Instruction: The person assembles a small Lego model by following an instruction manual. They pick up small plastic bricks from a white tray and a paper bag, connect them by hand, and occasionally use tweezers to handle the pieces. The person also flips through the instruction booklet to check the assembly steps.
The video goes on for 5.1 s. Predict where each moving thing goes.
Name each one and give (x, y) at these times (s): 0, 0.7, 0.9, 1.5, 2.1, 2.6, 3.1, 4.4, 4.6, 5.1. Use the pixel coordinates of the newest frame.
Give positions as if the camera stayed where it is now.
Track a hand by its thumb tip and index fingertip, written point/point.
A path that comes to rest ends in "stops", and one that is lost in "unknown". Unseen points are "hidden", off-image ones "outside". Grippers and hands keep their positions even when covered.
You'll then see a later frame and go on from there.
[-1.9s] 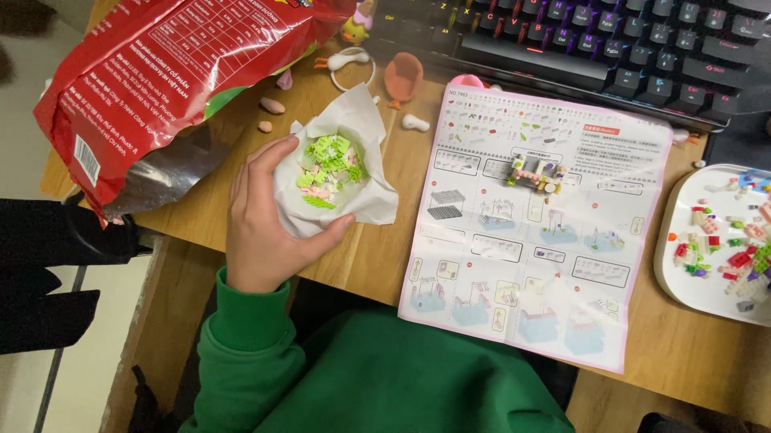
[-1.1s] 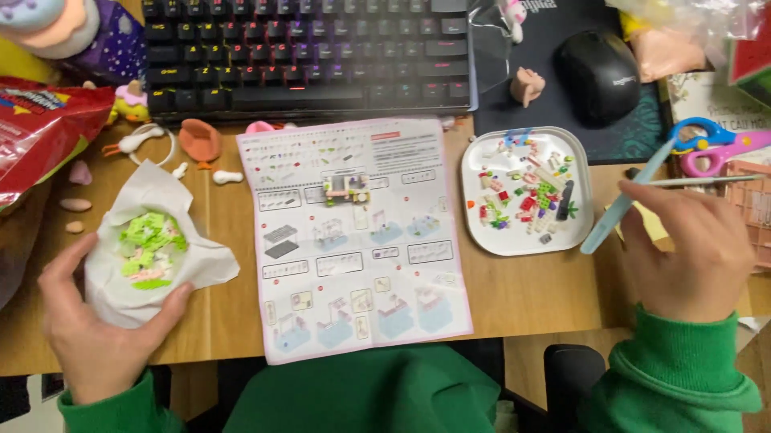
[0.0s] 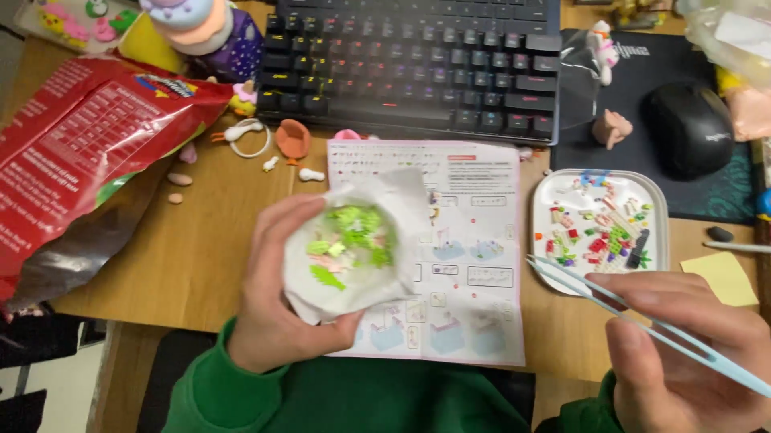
tissue-lined cup of green and pink bricks: (351, 247) (378, 283) (376, 282) (377, 284) (378, 284) (375, 284) (376, 284) (366, 268) (366, 266) (336, 225)
light blue tweezers: (651, 326) (460, 359) (515, 350) (477, 361) (448, 374) (450, 352) (434, 342) (441, 319) (440, 313) (508, 279)
left hand: (356, 306)/(321, 207) (381, 344)/(351, 238) (379, 334)/(346, 238) (383, 332)/(351, 243) (387, 338)/(354, 246) (377, 333)/(352, 246) (379, 331)/(354, 248) (378, 309)/(343, 238) (376, 308)/(344, 234) (353, 271)/(303, 188)
right hand: (624, 315)/(648, 295) (424, 340)/(429, 326) (475, 331)/(482, 311) (441, 343)/(443, 330) (416, 360)/(413, 345) (417, 339)/(420, 323) (404, 332)/(407, 317) (417, 311)/(424, 294) (416, 303)/(421, 287) (483, 269)/(494, 259)

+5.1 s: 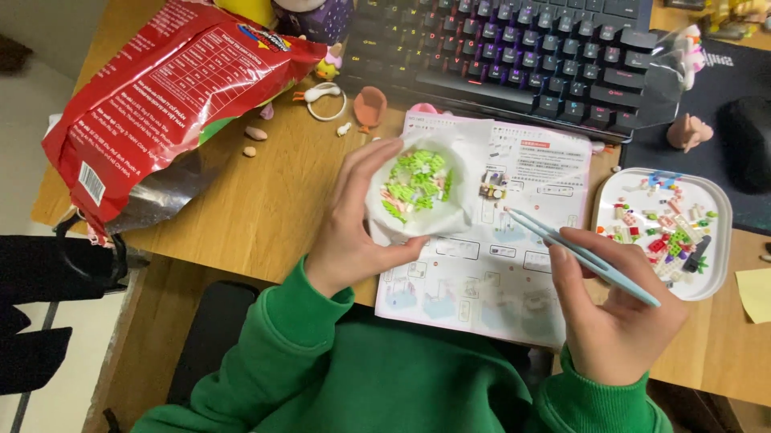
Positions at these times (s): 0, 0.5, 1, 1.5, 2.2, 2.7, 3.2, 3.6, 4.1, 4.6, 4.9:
tissue-lined cup of green and pink bricks: (418, 186) (408, 184) (422, 196) (426, 204) (424, 199) (423, 200) (423, 201) (424, 202) (406, 189) (363, 169) (365, 170)
light blue tweezers: (583, 256) (559, 256) (525, 257) (464, 261) (481, 233) (489, 223) (484, 225) (483, 222) (587, 248) (566, 256) (566, 257)
left hand: (423, 234)/(396, 146) (417, 230)/(385, 145) (424, 243)/(403, 157) (425, 255)/(408, 164) (428, 244)/(402, 155) (427, 245)/(405, 159) (426, 245)/(407, 159) (429, 246)/(407, 159) (410, 236)/(381, 150) (377, 215)/(332, 132) (379, 215)/(332, 131)
right hand: (557, 244)/(570, 236) (538, 250)/(545, 240) (500, 251)/(509, 233) (439, 260)/(437, 238) (460, 221)/(459, 208) (470, 210)/(475, 200) (461, 215)/(470, 200) (463, 213)/(471, 198) (563, 229)/(575, 221) (548, 244)/(556, 234) (547, 244)/(555, 234)

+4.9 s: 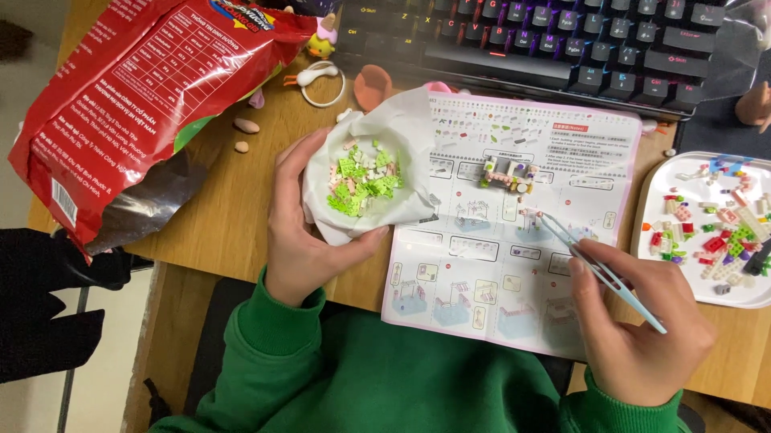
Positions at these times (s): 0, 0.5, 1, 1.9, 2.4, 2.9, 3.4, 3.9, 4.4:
light blue tweezers: (602, 273) (608, 282) (488, 313) (451, 307) (470, 323) outside outside outside (743, 335)
left hand: (384, 226)/(323, 134) (374, 220)/(305, 134) (377, 219)/(307, 134) (381, 216)/(319, 136) (384, 217)/(324, 135) (370, 226)/(307, 140) (369, 221)/(307, 136) (372, 221)/(313, 137) (373, 222)/(314, 140)
right hand: (580, 257)/(590, 245) (578, 266)/(588, 256) (472, 312)/(465, 290) (447, 311)/(431, 290) (458, 322)/(449, 302) outside outside outside (722, 318)/(734, 311)

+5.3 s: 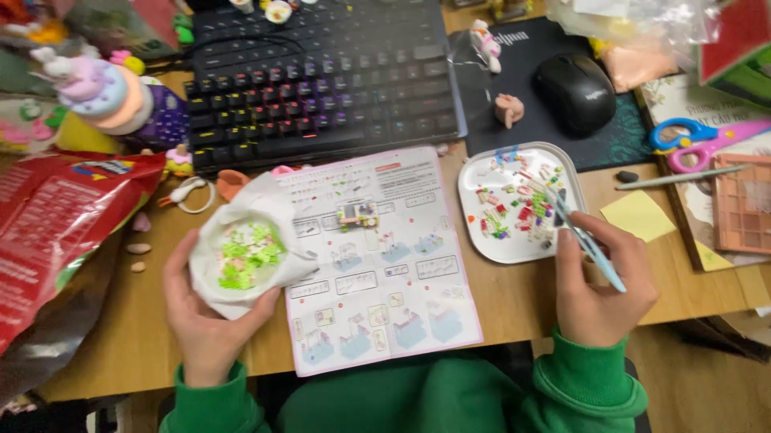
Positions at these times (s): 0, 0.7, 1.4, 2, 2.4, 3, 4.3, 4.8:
tissue-lined cup of green and pink bricks: (247, 254) (316, 279) (328, 280) (331, 283) (327, 285) (228, 279) (209, 279) (182, 295)
light blue tweezers: (588, 243) (360, 281) (370, 265) (369, 264) (367, 254) (428, 227) (493, 212) (543, 217)
left hand: (274, 294)/(200, 235) (325, 329)/(267, 253) (336, 329)/(286, 249) (335, 330)/(284, 253) (329, 329)/(276, 255) (245, 317)/(164, 265) (228, 314)/(142, 270) (210, 320)/(117, 289)
right hand: (568, 228)/(579, 218) (373, 288)/(345, 269) (366, 276)/(356, 253) (364, 276)/(353, 257) (342, 269)/(341, 265) (407, 240)/(416, 240) (472, 205)/(468, 197) unknown

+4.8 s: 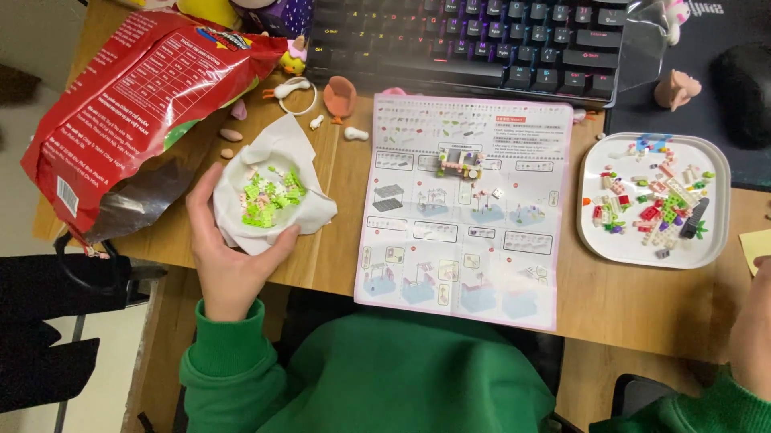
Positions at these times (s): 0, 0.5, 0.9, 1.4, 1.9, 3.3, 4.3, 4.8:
tissue-lined cup of green and pink bricks: (269, 196) (278, 187) (277, 177) (291, 169) (276, 163) stops
light blue tweezers: (685, 225) (745, 246) outside (733, 221) stops
left hand: (294, 227)/(221, 168) (302, 219)/(232, 164) (296, 211)/(231, 158) (311, 202)/(240, 150) (391, 167)/(392, 141) (406, 151)/(414, 144) (393, 143)/(400, 140) (394, 144)/(400, 138)

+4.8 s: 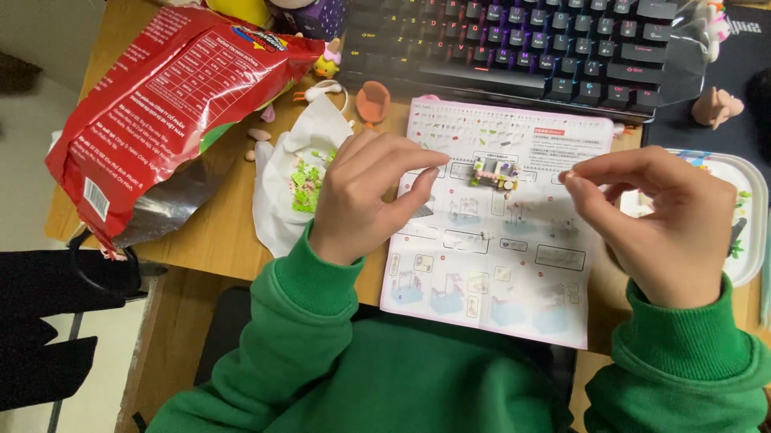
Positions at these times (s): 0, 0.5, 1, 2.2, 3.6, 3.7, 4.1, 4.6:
tissue-lined cup of green and pink bricks: (301, 180) (301, 180) (301, 180) (301, 180) (273, 190) (278, 191) (287, 193) (299, 193)
tiny pale pink brick: (564, 177) (480, 188) (473, 199) (434, 178) hidden hidden hidden hidden
left hand: (432, 165)/(441, 160) (470, 201)/(475, 177) (476, 202)/(476, 184) (436, 180)/(421, 177) (287, 219)/(240, 222) (297, 224)/(245, 221) (320, 222)/(252, 202) (322, 222)/(266, 165)
right hand: (570, 176)/(580, 173) (489, 196)/(499, 172) (487, 204)/(492, 182) outside (309, 152)/(312, 151) (305, 154)/(313, 151) (305, 156)/(317, 157) (303, 167)/(319, 167)

